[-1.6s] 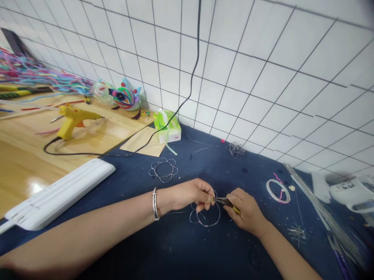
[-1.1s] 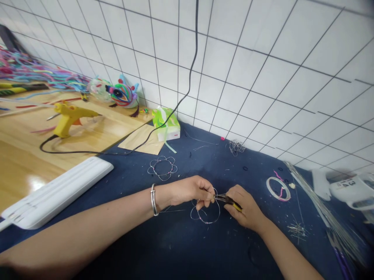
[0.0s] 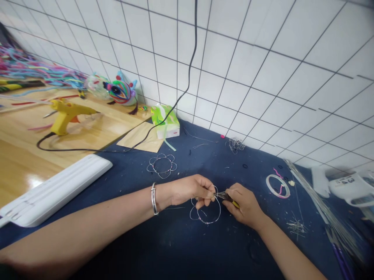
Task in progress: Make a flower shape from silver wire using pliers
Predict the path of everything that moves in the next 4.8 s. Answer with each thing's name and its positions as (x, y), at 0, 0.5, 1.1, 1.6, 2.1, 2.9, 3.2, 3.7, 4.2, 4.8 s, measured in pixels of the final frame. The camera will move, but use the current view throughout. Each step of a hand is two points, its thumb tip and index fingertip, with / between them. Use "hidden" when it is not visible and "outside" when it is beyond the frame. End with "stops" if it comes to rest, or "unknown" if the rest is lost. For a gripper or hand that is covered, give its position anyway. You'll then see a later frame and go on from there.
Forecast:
silver wire flower in progress: (207, 210) (206, 211) (210, 203) (209, 193) (209, 193) (210, 198) (209, 200) (209, 205) (207, 209) (206, 212)
yellow and black pliers: (228, 198) (228, 199) (230, 193) (235, 185) (232, 185) (233, 191) (231, 194) (231, 195) (229, 198) (228, 200)
left hand: (215, 197)/(214, 200) (215, 198)/(214, 203) (216, 190)/(213, 194) (213, 185)/(215, 187) (214, 185)/(215, 188) (215, 188)/(215, 192) (215, 189)/(215, 194) (216, 194)/(215, 197) (215, 199)/(215, 201) (216, 201)/(215, 203)
right hand: (226, 201)/(226, 199) (227, 201)/(226, 198) (229, 197)/(228, 192) (233, 189)/(234, 181) (237, 194)/(234, 181) (234, 195)/(231, 190) (232, 197)/(229, 194) (232, 199)/(228, 194) (230, 201)/(227, 197) (228, 203)/(226, 200)

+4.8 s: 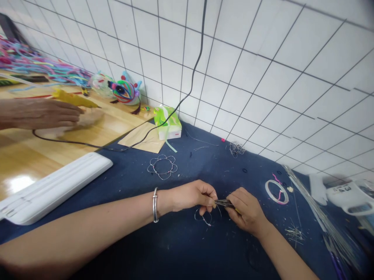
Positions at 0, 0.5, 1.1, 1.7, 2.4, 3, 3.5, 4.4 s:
silver wire flower in progress: (207, 215) (209, 214) (206, 218) (211, 206) (221, 213) (222, 202) (222, 200) (212, 206)
yellow and black pliers: (228, 204) (229, 203) (228, 204) (234, 188) (230, 185) (234, 187) (234, 187) (228, 188)
left hand: (217, 205)/(215, 207) (218, 205)/(216, 208) (216, 207)/(215, 208) (216, 192)/(218, 193) (223, 203)/(225, 207) (219, 195)/(218, 193) (220, 193)/(219, 190) (218, 199)/(221, 189)
right hand: (229, 207)/(227, 204) (229, 207)/(227, 205) (228, 207)/(227, 206) (235, 191)/(235, 184) (233, 198)/(225, 193) (241, 195)/(237, 192) (242, 193)/(239, 191) (233, 197)/(227, 193)

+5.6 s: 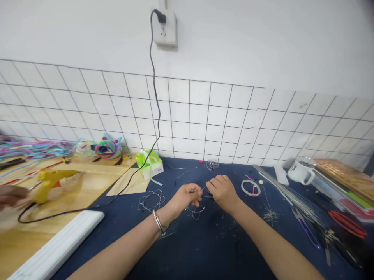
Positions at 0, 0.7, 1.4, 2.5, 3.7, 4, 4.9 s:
silver wire flower in progress: (197, 208) (199, 206) (197, 203) (192, 200) (195, 201) (195, 203) (197, 207)
yellow and black pliers: (211, 197) (211, 197) (211, 197) (215, 195) (218, 195) stops
left hand: (203, 192)/(202, 194) (202, 190)/(202, 193) (201, 189)/(201, 191) (196, 187)/(197, 188) (199, 189)/(199, 191) (198, 190)/(199, 191) (201, 193)/(202, 193)
right hand: (211, 187)/(208, 187) (208, 190)/(206, 191) (207, 189)/(205, 192) (218, 197)/(217, 205) (219, 198)/(219, 194) (222, 198)/(222, 188) (222, 199)/(222, 189)

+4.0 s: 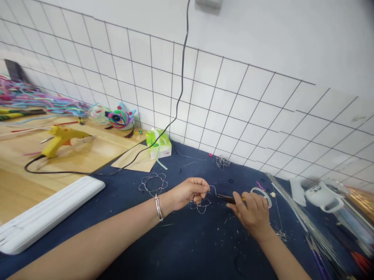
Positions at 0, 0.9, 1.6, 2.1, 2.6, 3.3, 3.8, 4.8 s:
silver wire flower in progress: (202, 204) (204, 209) (202, 211) (201, 218) (200, 214) (199, 212) (198, 210) (195, 199)
yellow and black pliers: (230, 200) (231, 201) (229, 205) (227, 207) (226, 209) (224, 209) (220, 209) (227, 203)
left hand: (208, 190)/(208, 191) (210, 194)/(212, 194) (214, 198)/(212, 200) (215, 202)/(212, 204) (214, 202)/(211, 205) (213, 201)/(209, 203) (210, 198)/(207, 204) (205, 186)/(204, 190)
right hand: (232, 205)/(235, 195) (231, 206)/(235, 196) (231, 209)/(232, 199) (228, 212)/(230, 201) (228, 212)/(231, 202) (226, 214)/(228, 205) (221, 215)/(226, 210) (225, 207)/(227, 204)

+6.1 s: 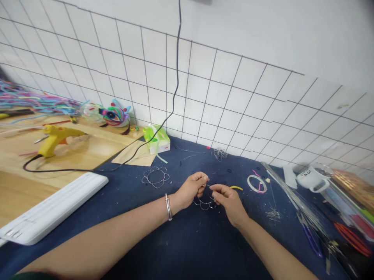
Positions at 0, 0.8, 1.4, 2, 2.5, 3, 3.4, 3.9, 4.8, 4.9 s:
silver wire flower in progress: (205, 199) (206, 203) (209, 207) (207, 208) (206, 207) (206, 207) (207, 206) (206, 200) (202, 187) (203, 189)
left hand: (208, 177)/(207, 182) (210, 181)/(208, 186) (214, 186)/(212, 189) (213, 185)/(211, 189) (212, 186)/(210, 189) (211, 191)/(211, 194) (211, 191)/(211, 195) (212, 183)/(210, 187) (207, 174)/(208, 179) (209, 176)/(210, 180)
right hand: (215, 193)/(212, 188) (217, 192)/(211, 192) (217, 194)/(213, 196) (217, 195)/(213, 196) (215, 198)/(211, 199) (215, 198)/(211, 199) (215, 197)/(212, 199) (216, 194)/(212, 196) (229, 193)/(228, 192) (227, 195)/(226, 194)

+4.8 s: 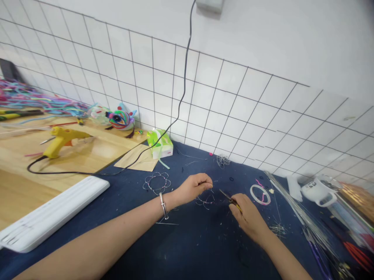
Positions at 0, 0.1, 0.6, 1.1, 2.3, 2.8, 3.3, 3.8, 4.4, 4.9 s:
silver wire flower in progress: (205, 198) (206, 200) (207, 204) (207, 206) (208, 205) (210, 204) (217, 203) (214, 205) (223, 207) (224, 207)
yellow and black pliers: (231, 201) (229, 203) (227, 205) (225, 204) (227, 202) (228, 201) (231, 203) (230, 204) (239, 204) (235, 211)
left hand: (211, 185)/(211, 189) (212, 187)/(213, 190) (214, 192)/(216, 196) (215, 193)/(216, 197) (216, 189)/(216, 192) (216, 191)/(217, 193) (218, 197)/(217, 197) (217, 197)/(216, 197) (220, 198)/(222, 200) (220, 201)/(220, 207)
right hand: (232, 205)/(231, 204) (230, 208)/(229, 206) (229, 209)/(228, 208) (229, 209)/(228, 212) (231, 206)/(231, 211) (233, 207)/(231, 205) (235, 209)/(235, 203) (234, 210)/(235, 205) (232, 206)/(231, 203) (234, 210)/(231, 211)

